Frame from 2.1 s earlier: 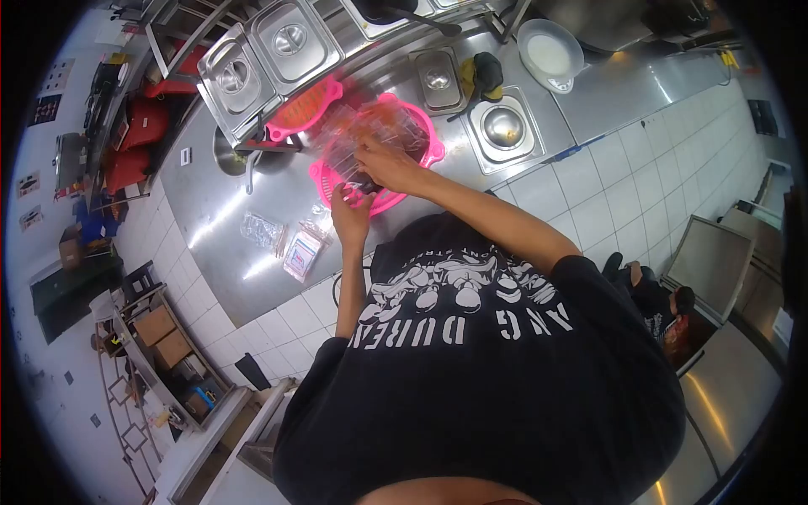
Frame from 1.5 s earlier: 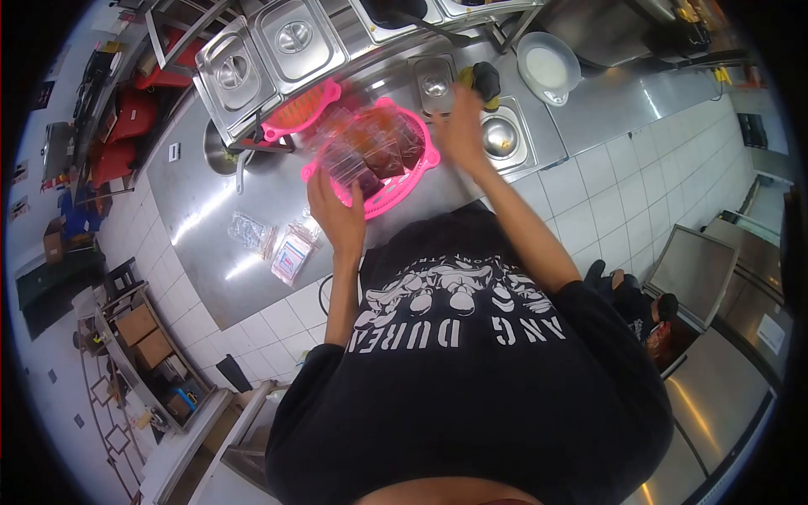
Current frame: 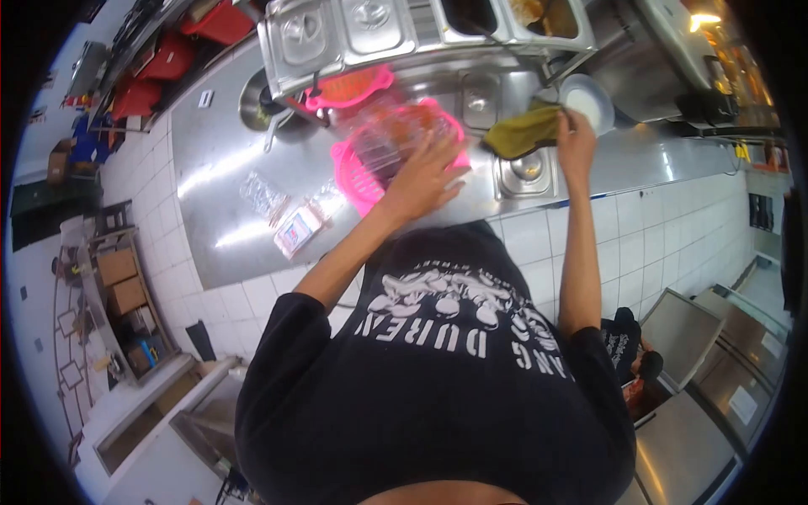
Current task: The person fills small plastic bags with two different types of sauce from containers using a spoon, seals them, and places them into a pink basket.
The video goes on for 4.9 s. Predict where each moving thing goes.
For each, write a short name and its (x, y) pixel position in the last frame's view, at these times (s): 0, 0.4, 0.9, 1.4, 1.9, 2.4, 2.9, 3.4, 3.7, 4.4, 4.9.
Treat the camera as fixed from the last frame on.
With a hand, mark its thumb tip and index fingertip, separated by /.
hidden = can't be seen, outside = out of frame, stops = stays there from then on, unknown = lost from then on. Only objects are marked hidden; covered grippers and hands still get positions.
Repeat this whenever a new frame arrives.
small clear plastic bag: (331, 196) (325, 198) (318, 191) (418, 162) (428, 160) (436, 176) (444, 164) (446, 175) (449, 177) (460, 179) (458, 187)
left hand: (462, 183)/(465, 170) (339, 218)/(323, 200) (318, 194)/(323, 190) (414, 180)/(401, 161) (431, 178)/(425, 169) (430, 175)/(428, 170) (440, 175)/(439, 168) (442, 182)/(439, 182) (445, 179)/(440, 177) (454, 178)/(450, 173) (453, 188)/(452, 169)
right hand: (562, 114)/(566, 106) (411, 175)/(407, 166) (393, 183)/(391, 163) (422, 163)/(423, 166) (429, 165)/(432, 167) (443, 174)/(438, 177) (449, 168)/(453, 169) (454, 176)/(458, 180) (458, 190)/(457, 181) (484, 165)/(481, 168) (482, 168)/(473, 164)

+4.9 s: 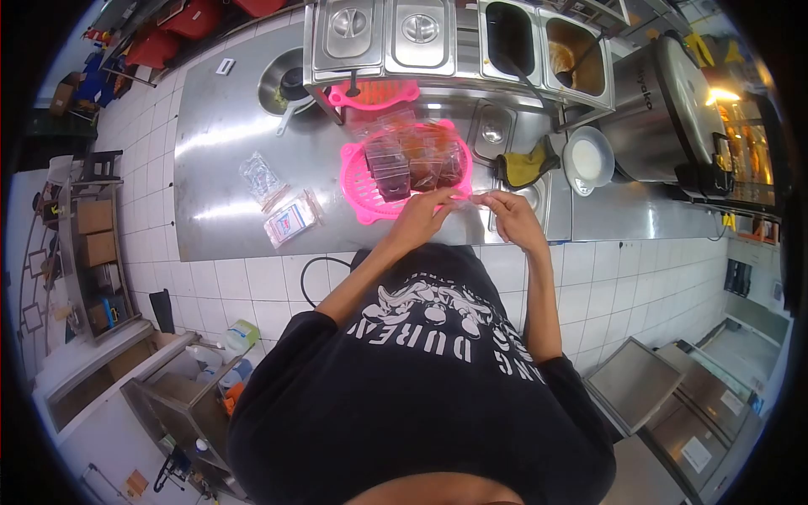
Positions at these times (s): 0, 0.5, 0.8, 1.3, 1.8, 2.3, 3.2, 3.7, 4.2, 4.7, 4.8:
black long-handled spoon: (525, 81) (525, 81) (534, 72) (543, 76) (538, 83) (575, 53) (590, 34) (587, 29) (554, 49) hidden hidden
small clear plastic bag: (465, 212) (445, 211) (448, 233) (454, 179) (485, 48) (500, 31) (501, 32) (496, 32) (498, 36) (519, 55) (533, 72)
left hand: (456, 211)/(458, 193) (457, 226)/(468, 213) (454, 220)/(466, 213) (462, 192)/(465, 166) (518, 65)/(495, 30) (527, 47)/(499, 20) (526, 49)/(500, 22) (521, 47)/(497, 24) (519, 48)/(500, 21) (517, 54)/(509, 39) (522, 59)/(514, 47)
right hand: (488, 199)/(478, 192) (493, 157)/(490, 155) (551, 77)/(550, 79) (581, 87)/(564, 80) (588, 118)/(573, 109) (630, 94)/(613, 81) (646, 59)/(624, 49) (628, 46)/(612, 37) (586, 65)/(606, 67) (537, 63)/(542, 56) (558, 74)/(571, 66)

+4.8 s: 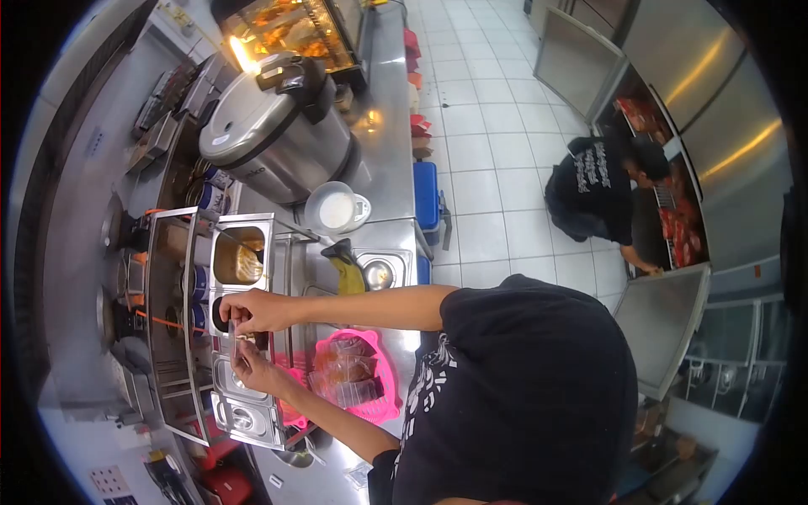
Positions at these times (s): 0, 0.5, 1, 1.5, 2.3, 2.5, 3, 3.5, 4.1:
small clear plastic bag: (245, 340) (283, 335) (292, 341) (306, 330) (321, 333) (321, 334) (322, 338) (346, 371) (361, 407)
left hand: (240, 344)/(235, 342) (262, 349)/(263, 338) (274, 349)/(275, 340) (291, 331)/(294, 324) (306, 330)/(307, 323) (307, 330)/(308, 324) (308, 334)/(310, 328) (336, 374)/(335, 370) (350, 413)/(353, 409)
right hand: (237, 336)/(230, 322) (279, 328)/(281, 323) (292, 336)/(290, 332) (308, 322)/(306, 316) (318, 328)/(319, 323) (319, 330)/(318, 324) (317, 335)/(317, 328) (343, 364)/(349, 357) (367, 355)/(369, 351)

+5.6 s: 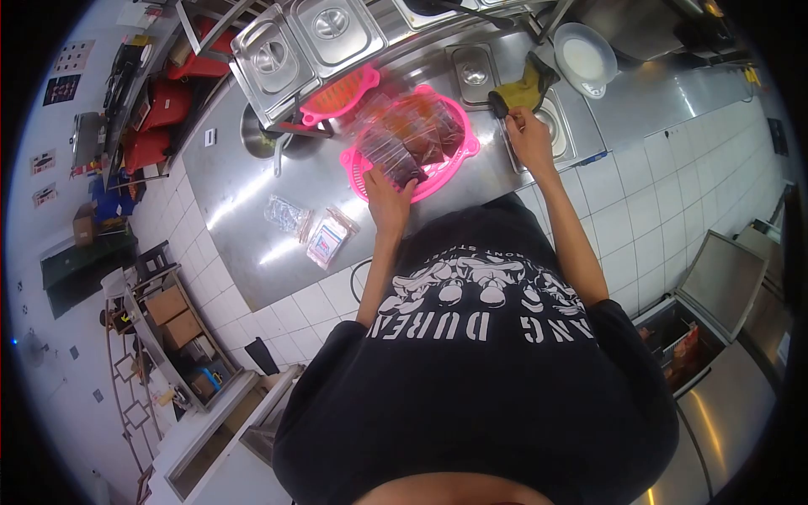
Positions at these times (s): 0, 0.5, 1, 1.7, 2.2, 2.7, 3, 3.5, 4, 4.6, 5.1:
labelled pack of plastic bags: (328, 239) (328, 239) (328, 235) (328, 232) (326, 244) (346, 208) (344, 213) (345, 213) (349, 217) (386, 233) (401, 238)
left hand: (413, 183)/(382, 166) (406, 184)/(373, 170) (344, 223)/(330, 228) (329, 229)/(327, 227) (336, 228)/(321, 228) (348, 221)/(343, 210) (345, 216)/(338, 211) (333, 219)/(328, 216) (340, 215)/(335, 215) (366, 220)/(352, 227) (356, 197)/(346, 200)
right hand: (509, 120)/(512, 114) (505, 132)/(507, 125) (498, 139)/(499, 135) (501, 146)/(500, 143) (503, 147)/(502, 143) (513, 154)/(514, 150) (521, 163)/(521, 162) (526, 168)/(525, 166) (531, 176)/(529, 171) stops

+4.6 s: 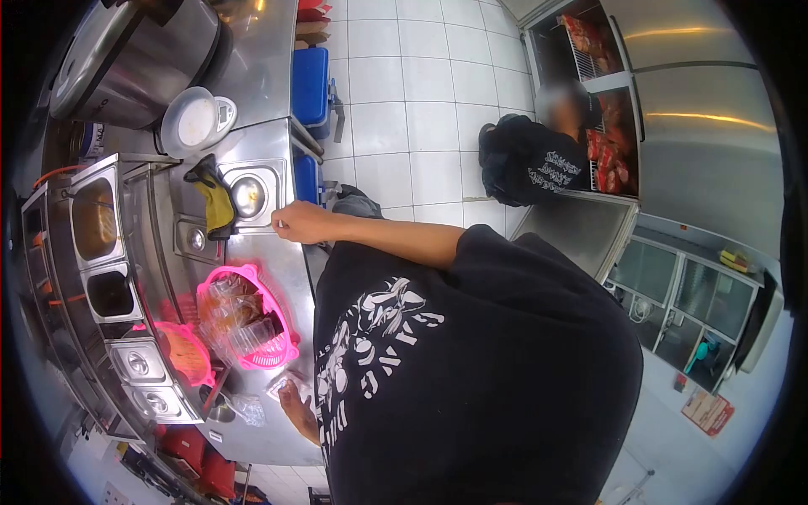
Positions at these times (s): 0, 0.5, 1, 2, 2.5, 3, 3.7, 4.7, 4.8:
small clear plastic bag: hidden (249, 400) (230, 309) (241, 287) (242, 289) (246, 288) (251, 289) (246, 260) (242, 259)
left hand: (291, 380)/(294, 390) (263, 390)/(265, 395) (240, 307)/(223, 308) (258, 286)/(258, 279) (260, 288)/(262, 287) (263, 287)/(265, 289) (270, 289)/(268, 287) (263, 270)/(267, 275) (263, 270)/(266, 276)
right hand: (280, 230)/(279, 228) (278, 236)/(278, 232) (276, 303)/(284, 291) (255, 287)/(270, 275) (258, 296)/(270, 278) (258, 299)/(270, 284) (266, 294)/(274, 282) (268, 266)/(276, 257) (267, 265)/(275, 254)

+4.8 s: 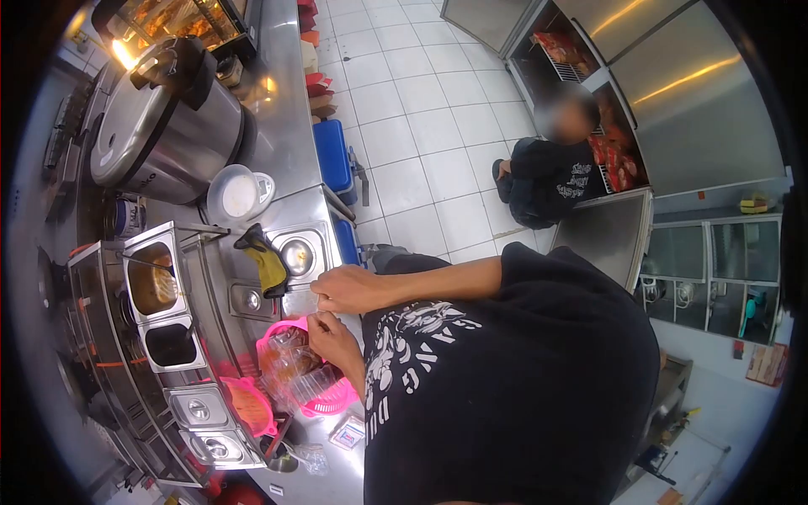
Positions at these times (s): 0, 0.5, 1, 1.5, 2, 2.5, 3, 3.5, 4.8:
black long-handled spoon: hidden hidden hidden (190, 331) (190, 331) (190, 331) (190, 331) (187, 333) (186, 314)
small clear plastic bag: (302, 304) (300, 317) (304, 337) (304, 341) (319, 358) (327, 367) (338, 364) (290, 369) (227, 404)
left hand: (321, 312)/(324, 319) (310, 323)/(316, 325) (298, 332)/(303, 325) (297, 333)/(305, 318) (302, 332)/(303, 316) (308, 339)/(316, 332) (351, 351)/(341, 334) (291, 362)/(290, 354) (225, 402)/(213, 399)
right hand: (324, 305)/(331, 297) (329, 323)/(323, 318) (311, 339)/(321, 342) (298, 331)/(308, 338) (303, 351)/(305, 348) (330, 370)/(341, 373) (322, 371)/(333, 363) (191, 336)/(194, 324) (179, 275)/(184, 289)

